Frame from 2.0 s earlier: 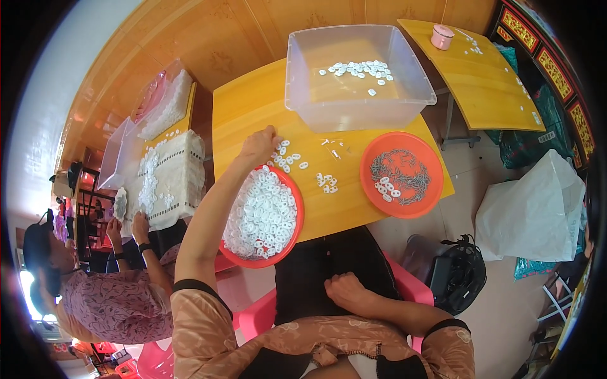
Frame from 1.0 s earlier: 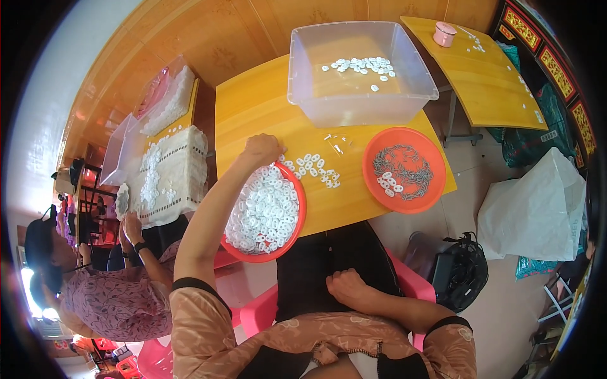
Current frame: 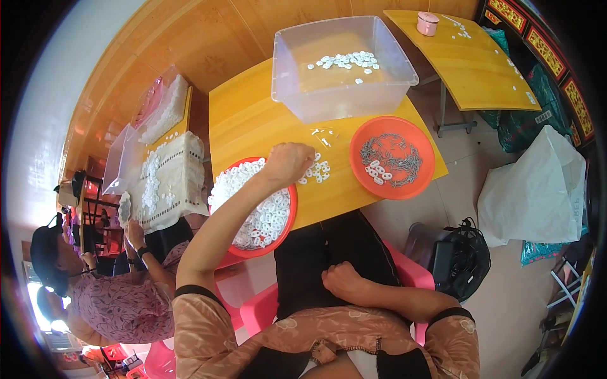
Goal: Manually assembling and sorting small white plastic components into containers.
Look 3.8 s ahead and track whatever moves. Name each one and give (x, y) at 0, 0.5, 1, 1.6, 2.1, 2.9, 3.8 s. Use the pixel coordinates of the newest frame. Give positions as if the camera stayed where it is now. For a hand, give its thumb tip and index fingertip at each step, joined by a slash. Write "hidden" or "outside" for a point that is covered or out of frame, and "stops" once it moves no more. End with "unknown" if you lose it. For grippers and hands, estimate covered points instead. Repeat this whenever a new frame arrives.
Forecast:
tiny white plastic insert: hidden hidden hidden hidden (293, 178) (294, 262) (290, 277)
left hand: (310, 159)/(307, 158) (311, 167)/(310, 167) (313, 165)/(313, 166) (310, 160)/(304, 159) (310, 194)/(303, 192) (296, 271)/(288, 268) (291, 283)/(287, 273)
right hand: (333, 282)/(335, 278) (332, 282)/(334, 279) (331, 279)/(334, 276) (329, 268)/(333, 263) (323, 228)/(325, 227) (306, 265)/(297, 264) (300, 283)/(294, 279)

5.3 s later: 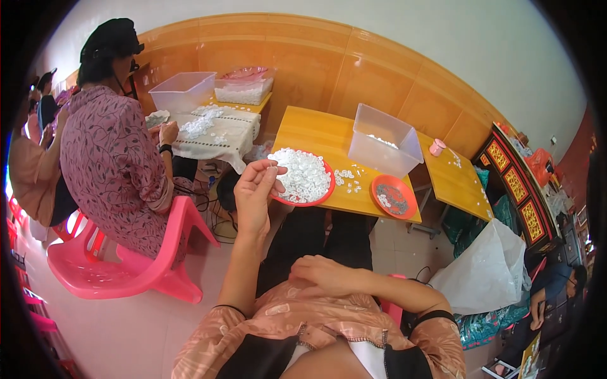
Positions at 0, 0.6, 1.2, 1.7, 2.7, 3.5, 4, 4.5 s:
tiny white plastic insert: (275, 164) (249, 155) (238, 158) (245, 155) (235, 159) (244, 158) (262, 168) (294, 180)
left hand: (274, 168)/(276, 162) (248, 160)/(250, 153) (234, 161)/(236, 154) (241, 157)/(244, 151) (231, 161)/(233, 152) (238, 159)/(244, 150) (257, 169)/(262, 162) (290, 181)/(295, 176)
right hand: (305, 290)/(297, 277) (292, 275)/(294, 269) (341, 319)/(340, 313) (287, 305)/(285, 302) (298, 283)/(299, 274) (322, 215)/(325, 218) (319, 171)/(319, 165) (326, 177)/(324, 177)

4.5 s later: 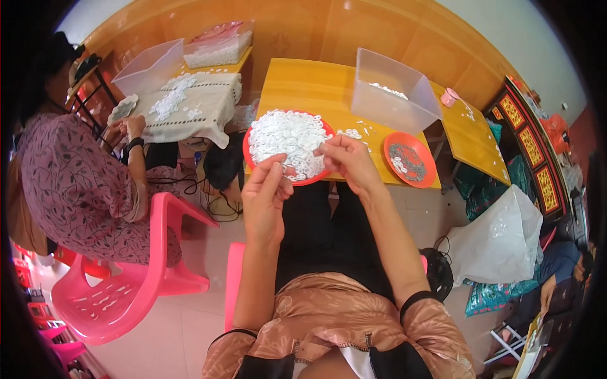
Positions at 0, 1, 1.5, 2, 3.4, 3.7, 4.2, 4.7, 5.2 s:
tiny white plastic insert: (283, 163) (336, 194) (342, 196) (342, 196) (341, 217) (345, 212) (344, 209) (340, 213) (338, 202)
white oval plastic shell: (318, 152) (349, 192) (351, 190) (351, 191) (347, 214) (348, 209) (348, 208) (341, 211) (340, 201)
left hand: (277, 166)/(283, 156) (334, 195)/(336, 183) (339, 197)/(338, 179) (342, 199)/(341, 179) (350, 228)/(353, 204) (348, 215)/(350, 198) (340, 209)/(347, 196) (334, 208)/(346, 195) (330, 198)/(342, 193)
right hand: (326, 148)/(323, 148) (358, 197)/(354, 184) (364, 193)/(362, 176) (362, 195)/(361, 176) (365, 216)/(371, 209) (363, 212)/(352, 222) (355, 224)/(356, 212) (342, 220)/(353, 215) (336, 211)/(346, 200)

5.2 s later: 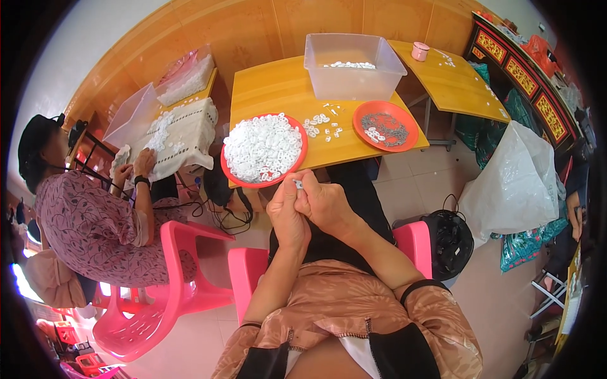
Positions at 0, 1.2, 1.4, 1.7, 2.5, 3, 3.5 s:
tiny white plastic insert: (298, 185) (297, 181) (295, 179) (292, 178) (329, 54) hidden hidden
white oval plastic shell: (299, 184) (297, 179) (296, 178) (293, 177) (329, 54) hidden hidden
left hand: (287, 183)/(302, 175) (303, 186)/(301, 167) (300, 183)/(300, 168) (293, 181)/(297, 168) (316, 182)/(317, 170) (343, 197)/(346, 180) (352, 209)/(350, 184)
right hand: (298, 194)/(305, 181) (311, 176)/(300, 193) (313, 172)/(298, 188) (309, 175)/(299, 192) (334, 56)/(326, 68) (326, 93)/(316, 103) (331, 97)/(321, 108)

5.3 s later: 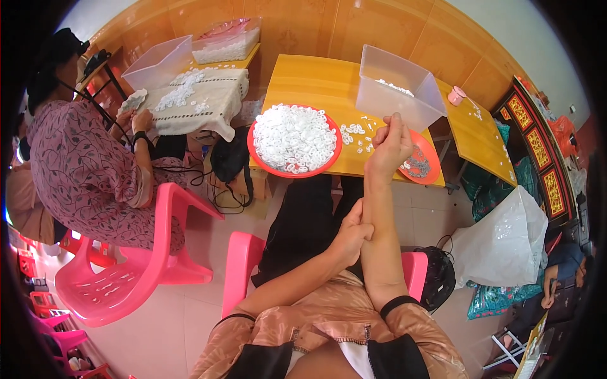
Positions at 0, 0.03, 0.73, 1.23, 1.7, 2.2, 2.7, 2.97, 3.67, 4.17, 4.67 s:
left hand: (375, 231)/(382, 201) (375, 233)/(382, 201) (314, 184)/(308, 181) (294, 171)/(285, 174) stops
right hand: (402, 116)/(389, 122) (402, 116)/(389, 123) (339, 138)/(335, 132) (324, 140)/(320, 134) (338, 136)/(340, 134) (331, 134)/(331, 134) (336, 143)/(336, 142) (333, 142)/(334, 141) (327, 126)/(327, 124) (333, 145)/(334, 139) (332, 138)/(332, 138)

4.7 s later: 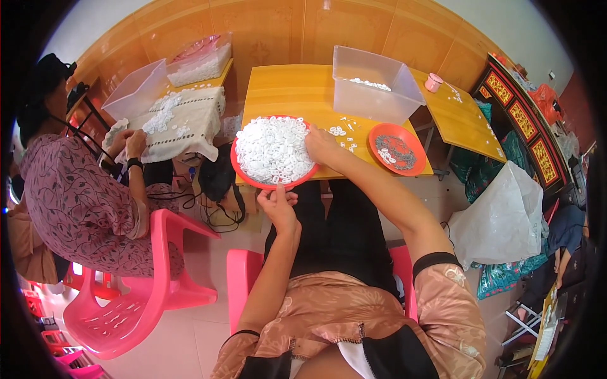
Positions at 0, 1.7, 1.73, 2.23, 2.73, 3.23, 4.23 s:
right hand: (314, 145)/(314, 144) (318, 150)/(320, 146) (318, 150)/(320, 146) (328, 145)/(329, 145) (320, 149)/(321, 145) (311, 146)/(313, 143) (326, 147)/(332, 146)

